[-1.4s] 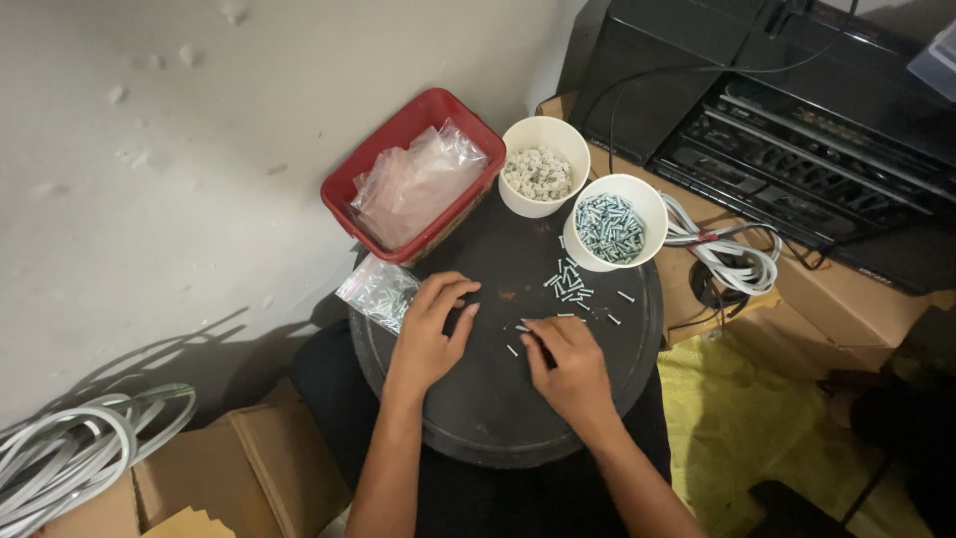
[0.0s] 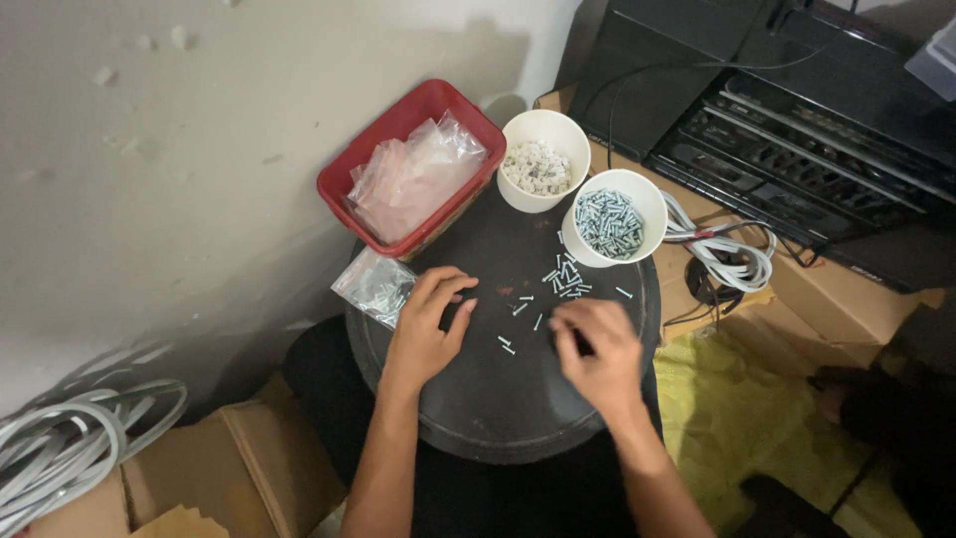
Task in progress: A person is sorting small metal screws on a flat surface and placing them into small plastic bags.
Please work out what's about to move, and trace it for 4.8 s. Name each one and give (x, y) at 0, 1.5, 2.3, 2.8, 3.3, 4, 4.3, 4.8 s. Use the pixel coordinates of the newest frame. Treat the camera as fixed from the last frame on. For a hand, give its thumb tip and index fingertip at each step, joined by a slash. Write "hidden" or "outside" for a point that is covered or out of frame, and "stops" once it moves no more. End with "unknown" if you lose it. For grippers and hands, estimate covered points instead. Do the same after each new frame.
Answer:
right hand: (554, 319)/(555, 315) (564, 320)/(559, 317) (597, 307)/(603, 294) (612, 310)/(605, 300) (556, 328)/(548, 323) (582, 296)/(583, 294) (570, 314)/(573, 313) (563, 308)/(568, 299)

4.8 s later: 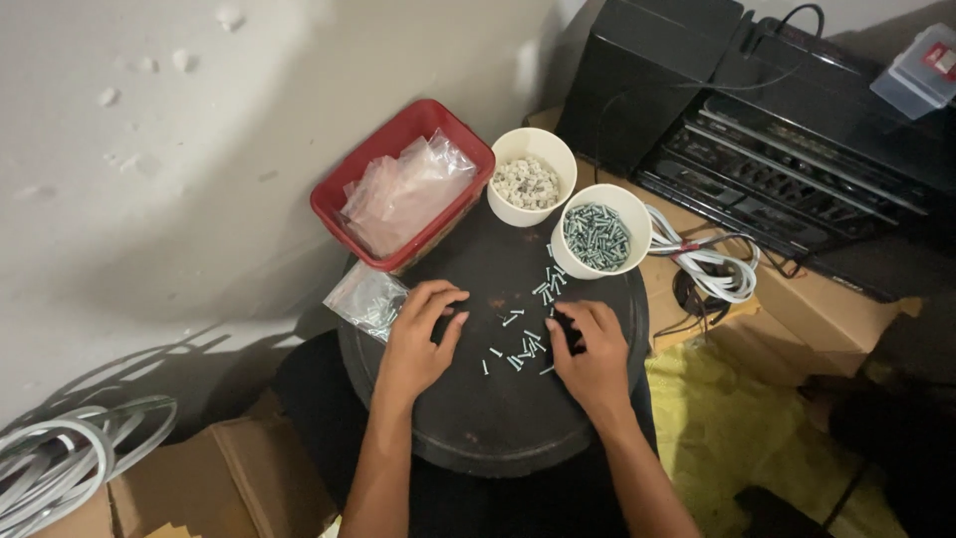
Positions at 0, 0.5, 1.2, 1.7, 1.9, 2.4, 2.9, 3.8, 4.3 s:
small silver screw: (547, 369) (539, 393) stops
bunch of small silver screws: (551, 285) (551, 285) (551, 285) (551, 285) (551, 285) (545, 290) (528, 317) (527, 326) (527, 329)
right hand: (553, 319)/(557, 309) (546, 310)/(545, 304) (553, 304)/(555, 297) (548, 310)/(550, 312) (540, 314)/(539, 311) (546, 297)/(539, 293) (543, 313)/(532, 307) (540, 324)/(529, 313) (538, 321)/(533, 311)

